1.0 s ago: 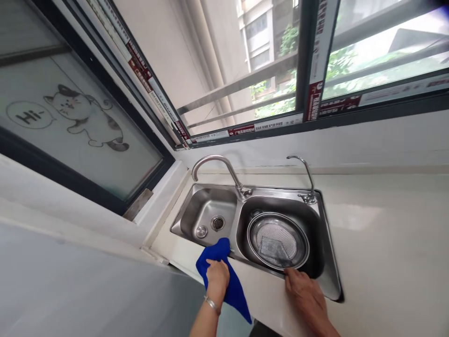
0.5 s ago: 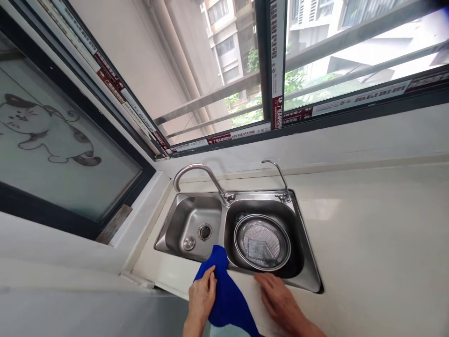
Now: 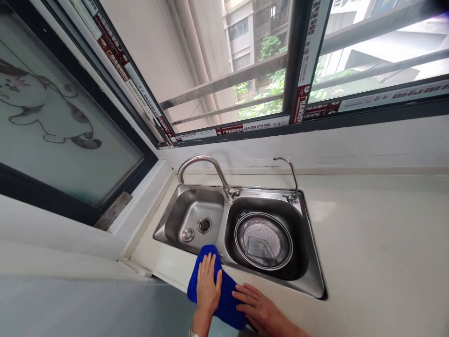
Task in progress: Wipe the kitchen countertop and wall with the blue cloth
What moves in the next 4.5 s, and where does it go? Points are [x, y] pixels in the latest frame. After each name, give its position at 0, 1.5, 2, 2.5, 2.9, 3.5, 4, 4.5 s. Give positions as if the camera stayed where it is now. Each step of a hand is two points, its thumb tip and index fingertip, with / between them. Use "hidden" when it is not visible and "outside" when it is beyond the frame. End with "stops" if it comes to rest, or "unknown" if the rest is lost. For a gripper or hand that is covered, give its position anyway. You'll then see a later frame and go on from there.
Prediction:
blue cloth: [216, 286] [160, 255] [156, 251] [195, 268] [237, 289] [331, 319] [360, 281] [360, 213]
left hand: [217, 271]/[213, 256] [162, 239]/[149, 239] [159, 237]/[148, 235] [199, 254]/[194, 246] [242, 275]/[242, 260] [337, 303]/[347, 280] [398, 278]/[404, 264] [393, 208]/[395, 202]

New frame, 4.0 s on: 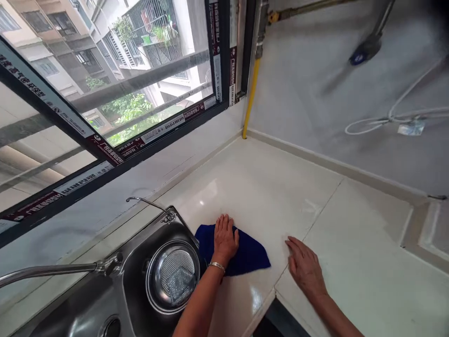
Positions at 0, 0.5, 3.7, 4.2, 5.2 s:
blue cloth: [230, 250] [208, 202] [220, 241] [195, 209] [263, 245]
left hand: [236, 230]/[233, 219] [214, 189]/[214, 185] [225, 239]/[212, 224] [200, 205]/[189, 198] [276, 252]/[266, 226]
right hand: [294, 255]/[287, 241] [295, 254]/[287, 239] [293, 254]/[289, 242] [294, 254]/[289, 241] [306, 251]/[301, 235]

